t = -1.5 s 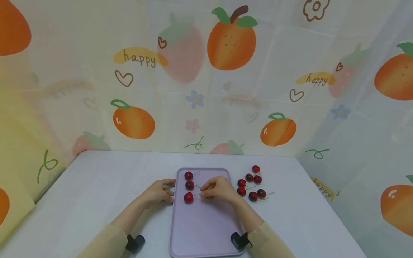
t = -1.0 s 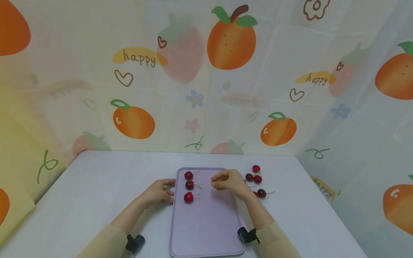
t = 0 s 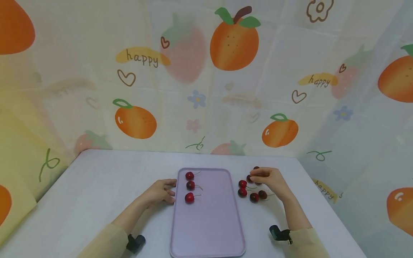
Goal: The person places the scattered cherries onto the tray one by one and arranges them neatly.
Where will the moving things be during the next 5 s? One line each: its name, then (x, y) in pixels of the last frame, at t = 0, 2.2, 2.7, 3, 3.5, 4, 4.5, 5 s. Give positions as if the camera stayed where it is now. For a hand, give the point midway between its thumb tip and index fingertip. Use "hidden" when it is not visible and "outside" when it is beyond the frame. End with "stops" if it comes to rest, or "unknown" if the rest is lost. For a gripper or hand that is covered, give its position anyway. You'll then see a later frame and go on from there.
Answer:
dark red cherry: (263, 194) (263, 194) (262, 195) (262, 194) (262, 192) (259, 189) (251, 189) (243, 188)
right hand: (247, 175) (268, 194) (268, 195) (268, 194) (269, 192) (267, 188) (259, 186) (251, 186)

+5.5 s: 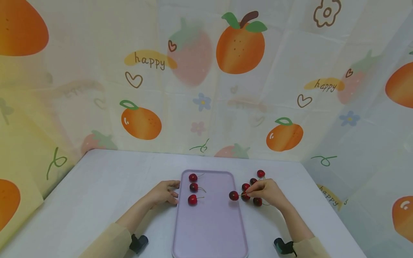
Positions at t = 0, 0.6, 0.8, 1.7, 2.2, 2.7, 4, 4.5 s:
dark red cherry: (234, 196) (219, 203) (215, 206) (200, 208) (194, 214) stops
right hand: (243, 193) (230, 198) (226, 201) (212, 203) (205, 207) (205, 207) (206, 205) (215, 198)

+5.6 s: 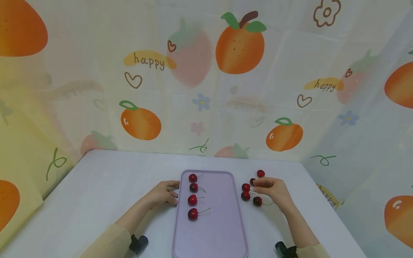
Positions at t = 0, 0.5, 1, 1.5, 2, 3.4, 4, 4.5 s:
dark red cherry: (257, 201) (257, 201) (257, 201) (257, 201) (257, 201) (257, 201) (253, 199) (245, 199)
right hand: (250, 184) (264, 189) (266, 197) (265, 201) (264, 202) (262, 201) (258, 197) (253, 197)

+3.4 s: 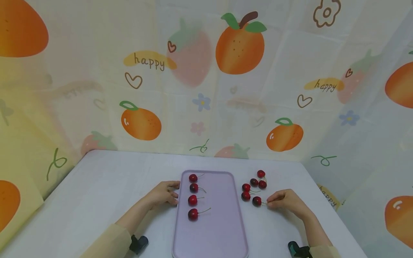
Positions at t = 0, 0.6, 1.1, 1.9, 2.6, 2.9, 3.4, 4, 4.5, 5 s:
dark red cherry: (257, 201) (253, 199) (246, 200) (223, 210) (205, 221) (200, 226) (196, 227) stops
right hand: (262, 201) (259, 197) (253, 198) (231, 205) (213, 215) (208, 220) (204, 220) (201, 224) (202, 224) (205, 221)

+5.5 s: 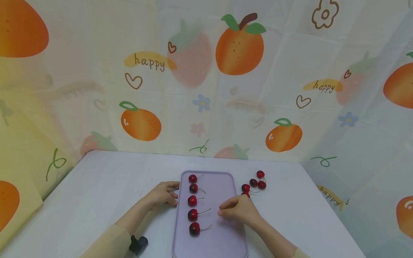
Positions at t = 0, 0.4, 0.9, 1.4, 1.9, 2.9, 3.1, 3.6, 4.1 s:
right hand: (215, 210) (227, 198) (245, 185) (253, 185) (252, 189) (249, 193) stops

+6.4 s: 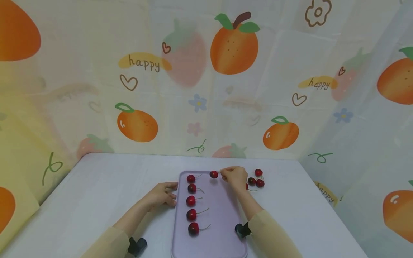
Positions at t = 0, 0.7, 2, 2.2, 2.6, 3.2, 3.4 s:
right hand: (218, 170) (218, 174) (223, 172) (226, 170) (236, 165) (248, 169) (250, 170)

